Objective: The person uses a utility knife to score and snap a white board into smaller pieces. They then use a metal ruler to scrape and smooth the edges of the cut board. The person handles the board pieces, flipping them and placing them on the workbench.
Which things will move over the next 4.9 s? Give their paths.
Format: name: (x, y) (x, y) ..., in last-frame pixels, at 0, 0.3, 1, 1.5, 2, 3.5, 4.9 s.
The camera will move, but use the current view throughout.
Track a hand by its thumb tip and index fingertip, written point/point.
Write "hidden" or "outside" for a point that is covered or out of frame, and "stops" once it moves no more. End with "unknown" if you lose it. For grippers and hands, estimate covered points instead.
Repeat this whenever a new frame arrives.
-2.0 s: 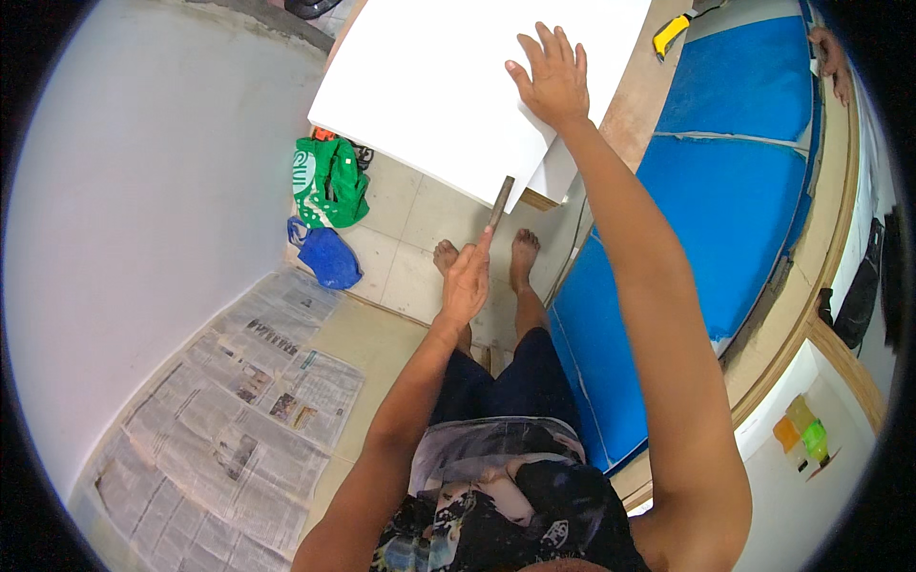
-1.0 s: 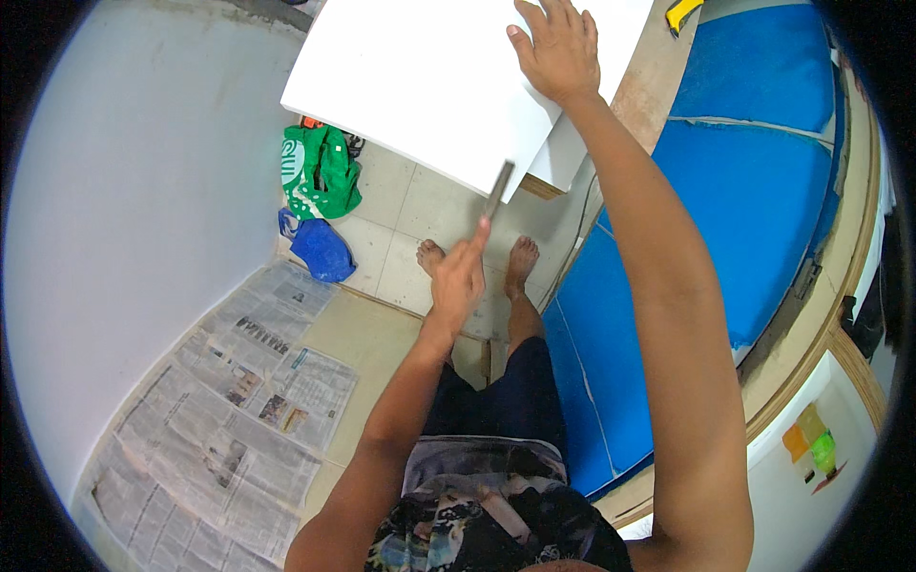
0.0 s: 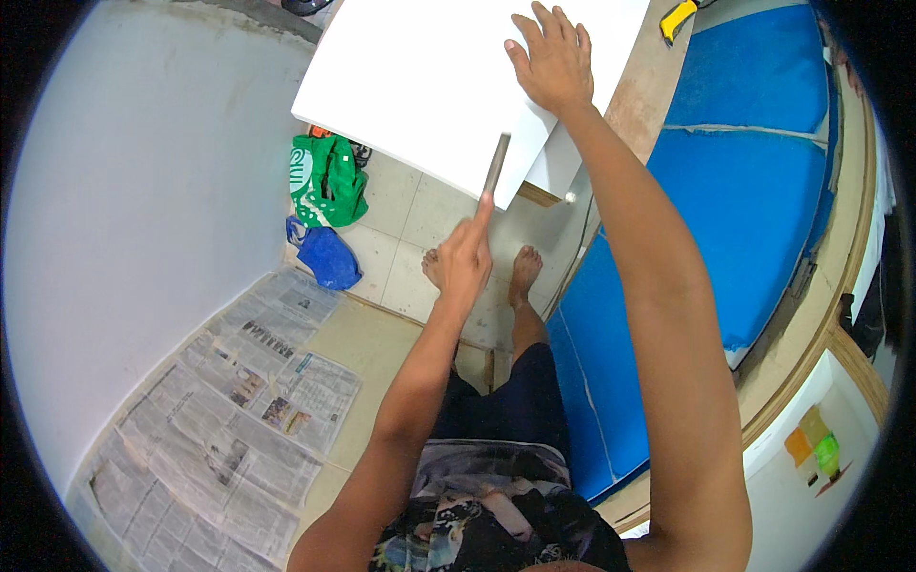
flat metal file: (495, 167) (488, 147) (473, 148) (492, 200) (452, 129) (504, 197) (488, 167)
left hand: (478, 238)/(486, 199) (475, 227)/(483, 188) (461, 222)/(464, 179) (461, 241)/(469, 207) (452, 205)/(454, 168) (488, 248)/(496, 215) (476, 240)/(489, 199)

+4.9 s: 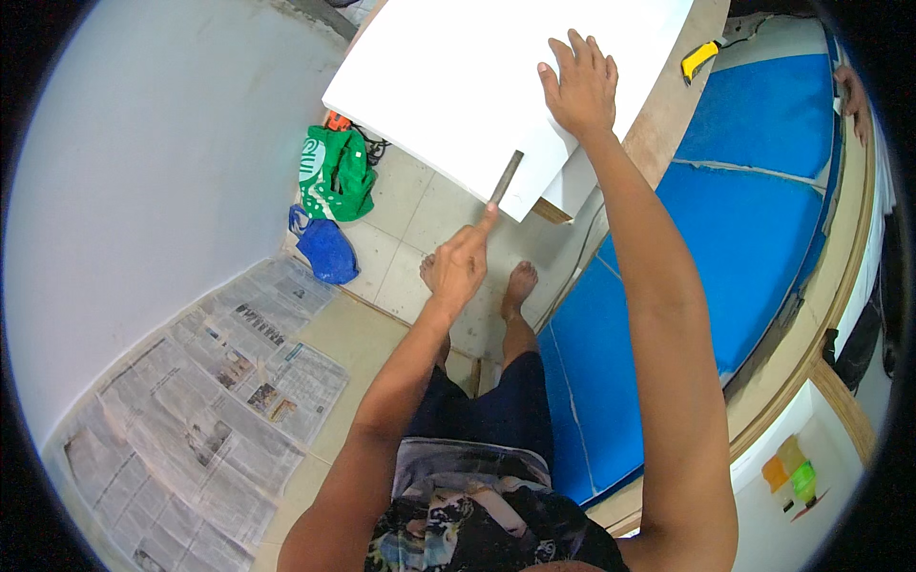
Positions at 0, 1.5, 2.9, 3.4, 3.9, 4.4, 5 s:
flat metal file: (505, 180) (490, 204) (466, 182) (407, 109) (443, 173) (445, 122) (467, 184)
left hand: (485, 248)/(504, 210) (466, 252)/(474, 217) (442, 226)/(447, 189) (406, 176)/(408, 139) (419, 208)/(426, 174) (429, 185)/(433, 150) (444, 226)/(451, 190)
right hand: (544, 67)/(554, 40) (528, 50)/(530, 21) unknown

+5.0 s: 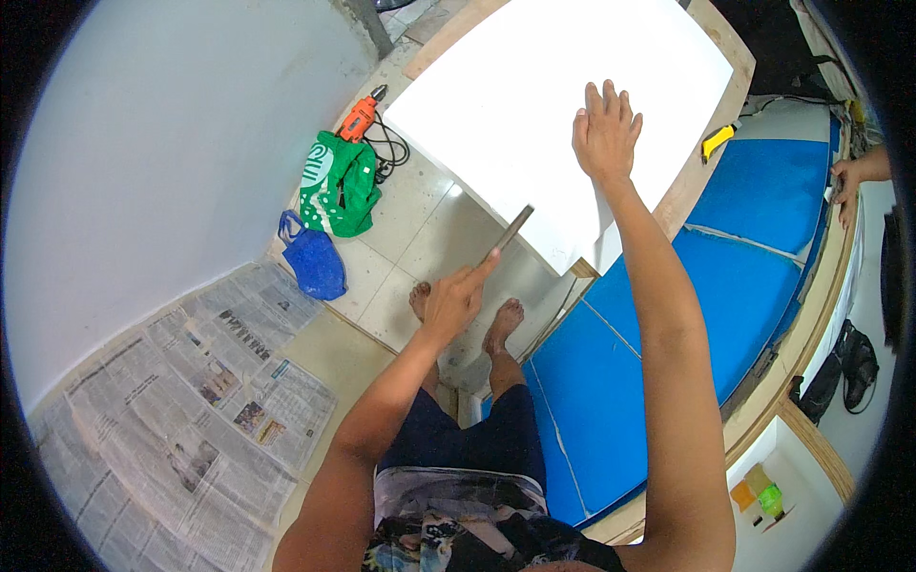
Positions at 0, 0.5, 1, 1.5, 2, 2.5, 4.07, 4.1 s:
flat metal file: (511, 232) (507, 156) (522, 250) (507, 183) (507, 202) (507, 194) (463, 134) (465, 156)
left hand: (480, 268)/(497, 236) (483, 231)/(497, 193) (494, 273)/(510, 241) (484, 252)/(494, 214) (482, 267)/(494, 235) (502, 280)/(515, 243) (442, 210)/(458, 177) (442, 222)/(457, 191)

